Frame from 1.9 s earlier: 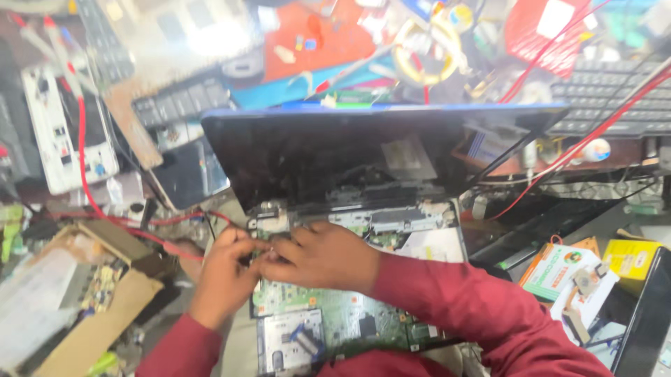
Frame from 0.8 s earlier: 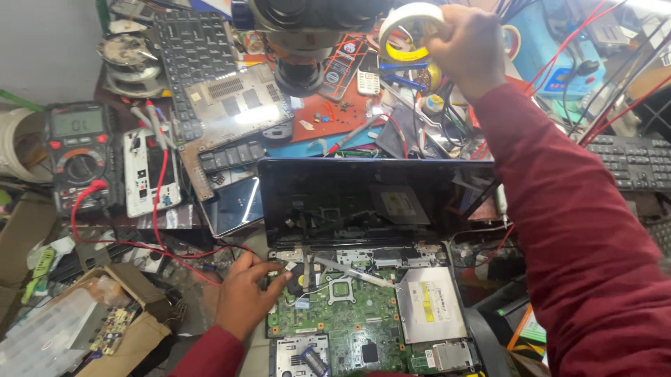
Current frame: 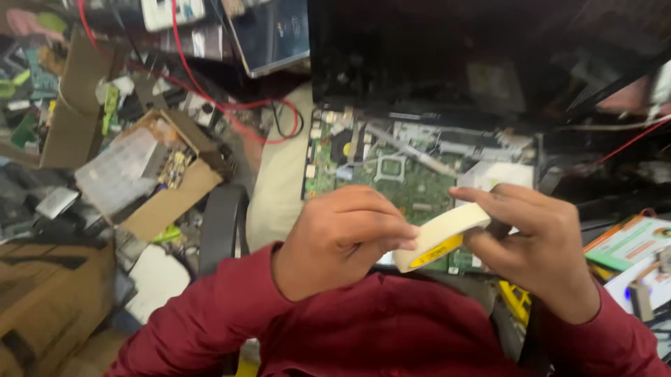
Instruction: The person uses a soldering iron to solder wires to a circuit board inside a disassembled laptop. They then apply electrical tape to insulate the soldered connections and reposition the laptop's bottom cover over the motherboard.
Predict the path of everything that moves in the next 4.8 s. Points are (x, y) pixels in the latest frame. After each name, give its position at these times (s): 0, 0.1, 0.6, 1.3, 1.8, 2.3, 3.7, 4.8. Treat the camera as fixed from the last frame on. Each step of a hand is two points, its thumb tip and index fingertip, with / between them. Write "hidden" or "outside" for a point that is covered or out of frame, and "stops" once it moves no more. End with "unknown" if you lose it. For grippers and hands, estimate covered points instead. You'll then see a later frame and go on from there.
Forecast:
roll of masking tape: (442, 237) (410, 253) (428, 237) (422, 224) hidden hidden hidden hidden
strip of masking tape: hidden hidden (381, 248) (348, 250) (320, 170) (335, 161) (340, 124) (340, 124)
left hand: (406, 245)/(409, 230) (375, 246)/(373, 240) (374, 257)/(354, 245) (375, 247)/(334, 246) (316, 186)/(298, 185) (320, 160)/(316, 157) (325, 108)/(320, 113) (326, 120)/(327, 120)
right hand: (472, 231)/(462, 189) (443, 245)/(448, 220) (402, 279)/(415, 258) (392, 256)/(395, 234) (603, 7)/outside unknown

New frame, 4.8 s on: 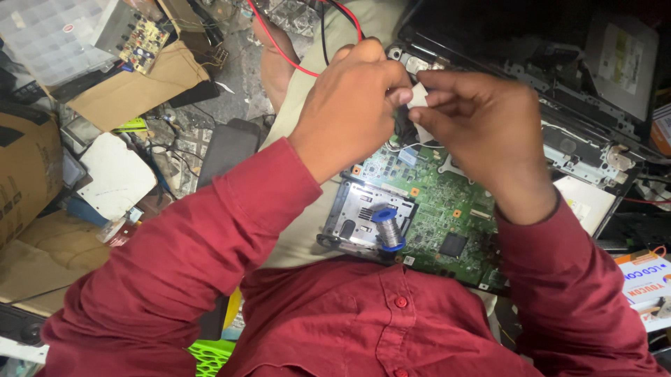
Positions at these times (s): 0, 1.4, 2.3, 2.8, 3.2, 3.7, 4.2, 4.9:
strip of masking tape: (419, 105) (410, 95) (408, 89) (414, 95) (416, 88) (413, 91) (420, 101) (423, 80)
multicolored wire bundle with connector: hidden hidden hidden hidden hidden (395, 105) (400, 101) (406, 90)
left hand: (403, 93)/(401, 92) (403, 89)/(394, 82) (411, 89)/(407, 82) (410, 116)/(417, 85) (406, 123)/(412, 109) (411, 87)/(404, 62) (409, 68)/(410, 51) (399, 108)/(384, 102)
right hand: (416, 114)/(422, 77) (425, 95)/(425, 85) (425, 96)/(441, 70) (439, 88)/(457, 68) (431, 98)/(446, 61) (430, 95)/(445, 76) (430, 100)/(431, 79) (432, 91)/(434, 68)

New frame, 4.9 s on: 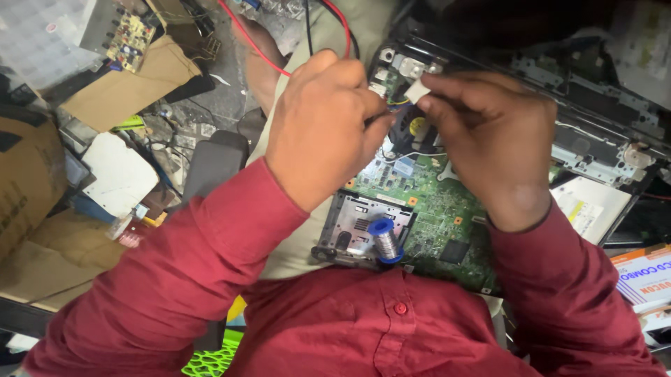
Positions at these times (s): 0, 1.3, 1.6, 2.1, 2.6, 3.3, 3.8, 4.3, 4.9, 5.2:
strip of masking tape: (416, 91) hidden hidden (396, 83) (396, 89) (396, 88) (396, 86) stops
left hand: (390, 122)/(375, 116) (393, 101)/(380, 118) (389, 111)/(387, 110) (397, 118)/(390, 110) (394, 130)/(384, 128) (391, 132)/(380, 129) (395, 129)/(388, 121) (399, 108)/(385, 88) (387, 123)/(383, 71) (387, 121)/(378, 73)
right hand: (427, 103)/(428, 78) (407, 103)/(403, 97) (409, 123)/(409, 98) unknown

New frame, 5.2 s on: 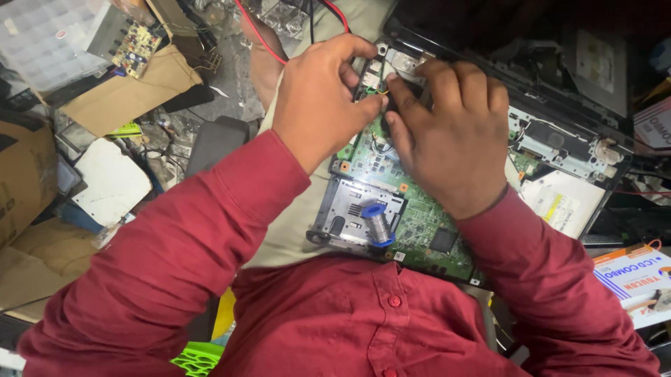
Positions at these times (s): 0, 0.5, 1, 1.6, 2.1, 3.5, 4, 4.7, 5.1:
multicolored wire bundle with connector: (383, 92) (381, 87) (384, 82) (385, 77) stops
left hand: (377, 102)/(369, 56) (374, 100)/(369, 51) (365, 85)/(365, 50) (370, 85)/(363, 50) (363, 86)/(363, 49) (370, 66)/(369, 49) stops
right hand: (394, 116)/(396, 81) (427, 118)/(426, 87) (396, 123)/(389, 87) (400, 110)/(398, 84) (404, 99)/(392, 70) (419, 77)/(414, 65) (400, 81)/(396, 71) (410, 87)/(415, 82) (398, 81)/(408, 77)

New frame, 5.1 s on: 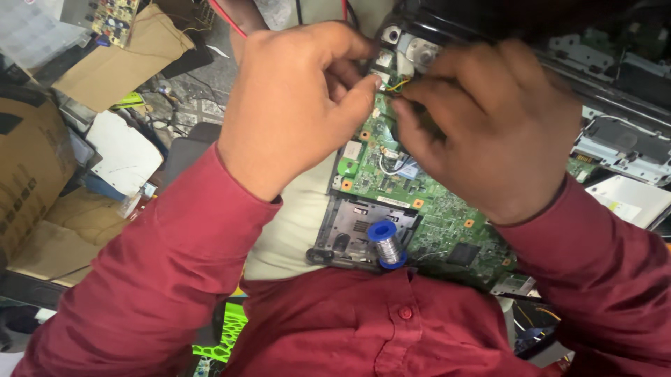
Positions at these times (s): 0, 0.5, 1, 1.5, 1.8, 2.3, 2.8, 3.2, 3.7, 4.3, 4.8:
left hand: (372, 77)/(364, 57) (371, 82)/(367, 61) (375, 78)/(367, 59) (374, 80)/(365, 60) (373, 80)/(364, 60) (389, 95)/(368, 55) (390, 100)/(360, 67) (390, 94)/(358, 63) (391, 98)/(357, 60) (385, 98)/(363, 55) (372, 106)/(364, 70)
right hand: (412, 99)/(424, 99) (412, 106)/(417, 106) (413, 99)/(419, 99) (414, 95)/(422, 96) (423, 99)/(422, 97) (419, 101)/(422, 97) (417, 104)/(419, 96) (419, 108)/(425, 100) (433, 119)/(409, 98) (430, 130)/(417, 105) (436, 136)/(416, 99)

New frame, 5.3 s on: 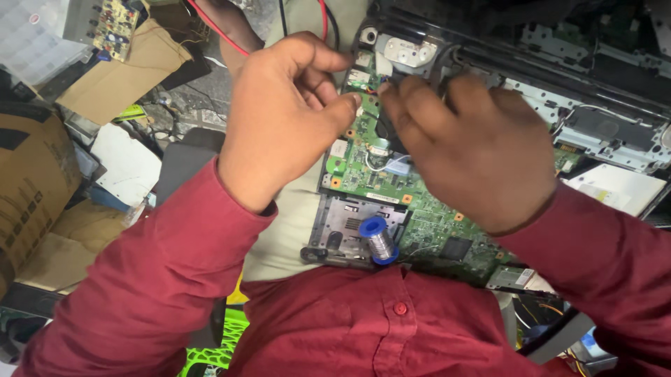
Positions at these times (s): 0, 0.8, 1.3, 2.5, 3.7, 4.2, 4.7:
left hand: (355, 103)/(344, 70) (357, 91)/(346, 67) (359, 89)/(359, 66) (353, 89)/(343, 89) (377, 113)/(405, 95) (365, 101)/(372, 87) (357, 95)/(359, 95)
right hand: (414, 121)/(387, 82) (398, 104)/(376, 87) (402, 122)/(380, 91) (489, 220)/(483, 208) (542, 210)/(558, 188) (533, 216)/(545, 196) (533, 215)/(549, 190)

